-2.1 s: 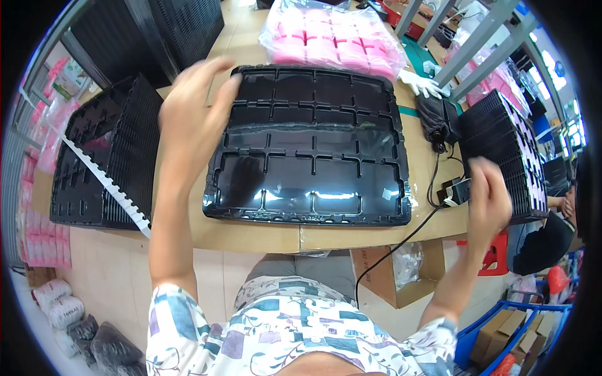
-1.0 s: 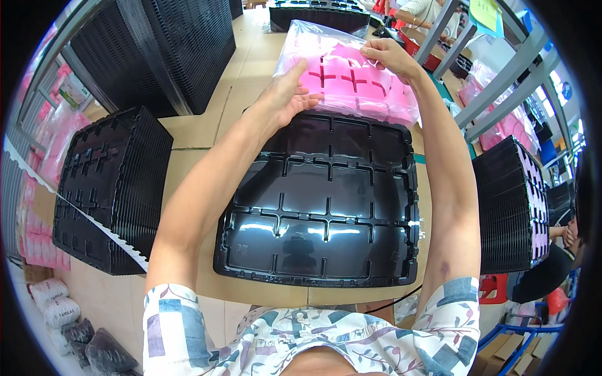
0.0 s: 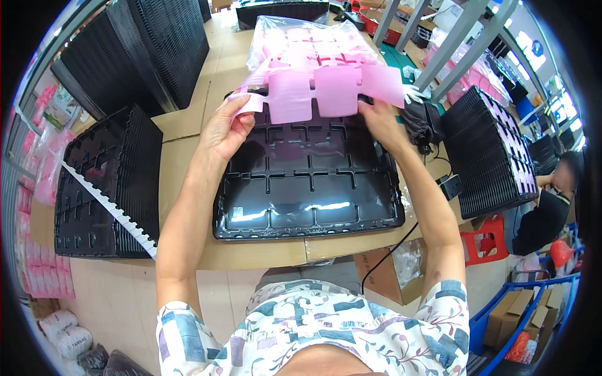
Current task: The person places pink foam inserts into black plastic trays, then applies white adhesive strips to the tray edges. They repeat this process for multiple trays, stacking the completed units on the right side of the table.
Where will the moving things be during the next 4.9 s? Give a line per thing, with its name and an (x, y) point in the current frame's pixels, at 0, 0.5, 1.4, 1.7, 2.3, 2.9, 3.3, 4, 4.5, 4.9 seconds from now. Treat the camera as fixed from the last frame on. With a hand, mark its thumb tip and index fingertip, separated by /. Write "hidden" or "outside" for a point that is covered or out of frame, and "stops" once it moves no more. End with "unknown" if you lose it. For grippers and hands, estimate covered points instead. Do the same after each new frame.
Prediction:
pink foam insert: (315, 68) (313, 100) (309, 151) stops
left hand: (245, 95)/(244, 92) (245, 130)/(241, 122) (238, 202)/(225, 177) (238, 202)/(224, 178) (234, 199)/(225, 185) (232, 199)/(224, 188) (231, 199)/(223, 189) (231, 200)/(225, 189) (233, 200)/(228, 191) (236, 198)/(232, 193)
right hand: (361, 96)/(363, 81) (388, 141)/(384, 143) (390, 192)/(396, 186) (390, 195)/(394, 193) (392, 194)/(394, 190) (388, 197)/(390, 194) (389, 198)/(391, 195) (390, 197)/(392, 193) (393, 197)/(394, 191) (394, 196)/(396, 190)

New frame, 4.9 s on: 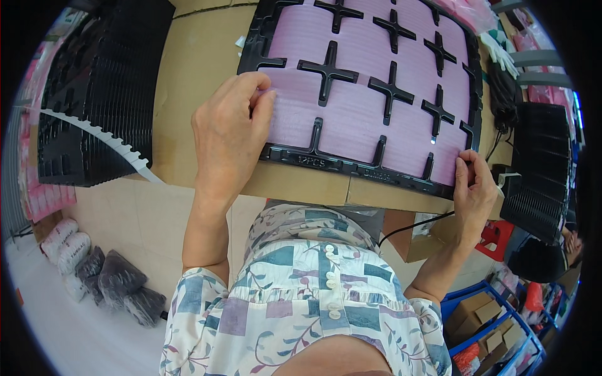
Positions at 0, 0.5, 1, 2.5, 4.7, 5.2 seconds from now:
left hand: (268, 93)/(264, 85) (269, 94)/(264, 85) (283, 126)/(296, 107) (352, 36)/outside (266, 151)/(265, 115) (248, 95)/(239, 63)
right hand: (462, 161)/(466, 155) (461, 159)/(467, 152) (455, 172)/(463, 156) (438, 176)/(453, 151) (451, 190)/(457, 162) (461, 176)/(470, 162)

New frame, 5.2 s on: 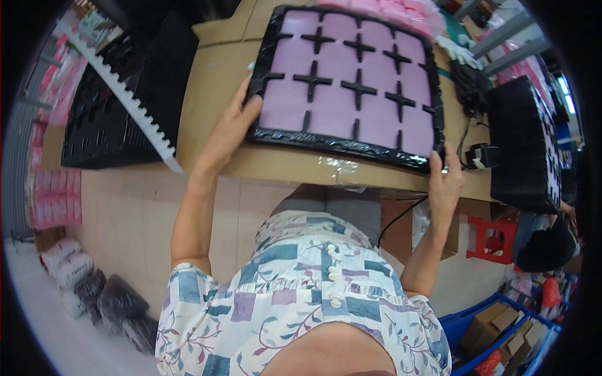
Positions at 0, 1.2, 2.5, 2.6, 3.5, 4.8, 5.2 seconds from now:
black plastic tray: (356, 75) (542, 143) (549, 140) stops
pink foam insert: (357, 69) (545, 143) (550, 137) (553, 143) stops
white notched adhesive strip: (120, 92) (120, 92) (120, 92) (120, 92) (163, 97) (209, 103) (219, 95)
small white adhesive tab: hidden hidden hidden hidden hidden (270, 163) (300, 111)
left hand: (257, 99)/(250, 80) (545, 145)/(524, 113) (246, 114)/(241, 96) (231, 121)/(223, 101) (193, 117)/(186, 107) (258, 131)/(262, 126) (265, 130)/(277, 126)
right hand: (437, 155)/(444, 144) (564, 202)/(563, 202) (544, 163)/(547, 145) (543, 155)/(548, 137) (219, 166)/(213, 142) (285, 152)/(288, 149) (303, 102)/(307, 97)

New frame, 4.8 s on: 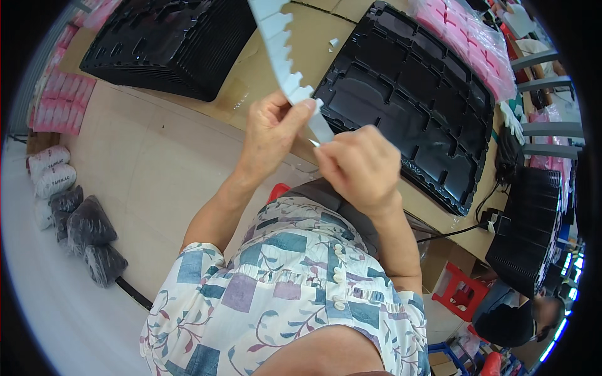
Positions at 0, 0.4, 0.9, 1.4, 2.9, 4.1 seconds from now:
white notched adhesive strip: (280, 52) (295, 48) (303, 48) (307, 48) (299, 39) (316, 6)
small white adhesive tab: (315, 144) (356, 103) (350, 100) (350, 101) hidden hidden
small white adhesive tab: hidden hidden hidden hidden (337, 101) (389, 26)
left hand: (312, 105)/(316, 102) (318, 106)/(330, 109) (318, 103)/(329, 108) (322, 105)/(331, 111) (332, 87)/(337, 92) (352, 117)/(353, 117)
right hand: (336, 139)/(341, 138) (364, 97)/(368, 93) (360, 94)/(364, 96) (360, 98)/(363, 94) (344, 108)/(347, 105) (392, 27)/(397, 25)

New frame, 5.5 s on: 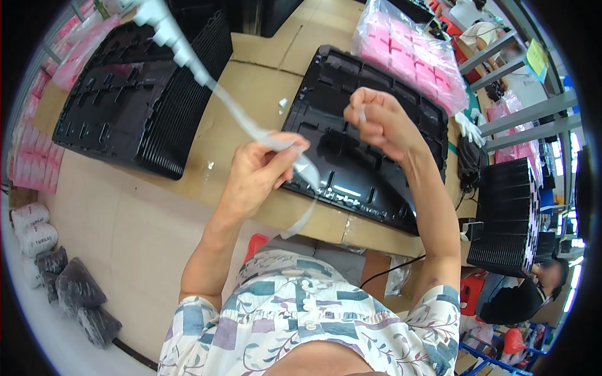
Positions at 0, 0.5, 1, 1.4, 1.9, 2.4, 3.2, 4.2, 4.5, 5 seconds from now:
white notched adhesive strip: (221, 94) (261, 104) (293, 108) (318, 96) (287, 99) (234, 96) (235, 122) (230, 106) (285, 98) (311, 118)
small white adhesive tab: hidden hidden (340, 160) (350, 170) (362, 183) (432, 117) (427, 112) hidden hidden hidden
left hand: (297, 152)/(303, 146) (316, 144)/(319, 149) (333, 159)/(339, 163) (354, 175)/(348, 152) (343, 184)/(330, 155) (325, 185)/(322, 175) (323, 187)/(319, 174) (334, 186)/(329, 179) (347, 186)/(338, 173) (336, 195)/(336, 185)
right hand: (358, 104)/(356, 106) (327, 154)/(331, 150) (349, 170)/(359, 172) (355, 172)/(362, 172) (384, 175)/(386, 172) (436, 115)/(440, 113) (429, 113)/(432, 110) (417, 150)/(410, 147) (347, 182)/(348, 170) (341, 202)/(339, 205)

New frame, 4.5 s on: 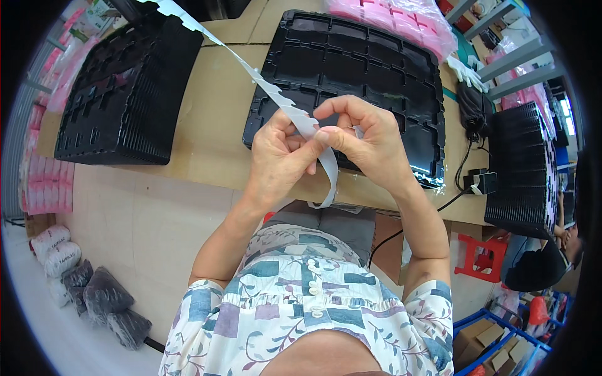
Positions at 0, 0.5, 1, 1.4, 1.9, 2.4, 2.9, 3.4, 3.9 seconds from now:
white notched adhesive strip: (243, 64) (270, 75) (246, 114) (262, 99) (212, 127) (229, 131) (249, 102) (265, 87) (161, 108)
small white adhesive tab: hidden (319, 145) (311, 172) (302, 193) (425, 157) (420, 155) (420, 155) (419, 157) hidden
left hand: (326, 137)/(315, 126) (312, 146)/(312, 138) (304, 176)/(308, 172) (300, 160)/(308, 165) (312, 202)/(309, 201) (311, 197)/(308, 194) (324, 177)/(322, 173) (332, 174)/(330, 169) (212, 190)/(196, 162)
right hand: (321, 131)/(323, 121) (319, 154)/(320, 158) (319, 177)/(321, 176) (317, 198)/(324, 200) (432, 152)/(436, 155) (424, 151)/(430, 148) (427, 153)/(430, 149) (424, 158)/(429, 154) (470, 239)/(469, 244)

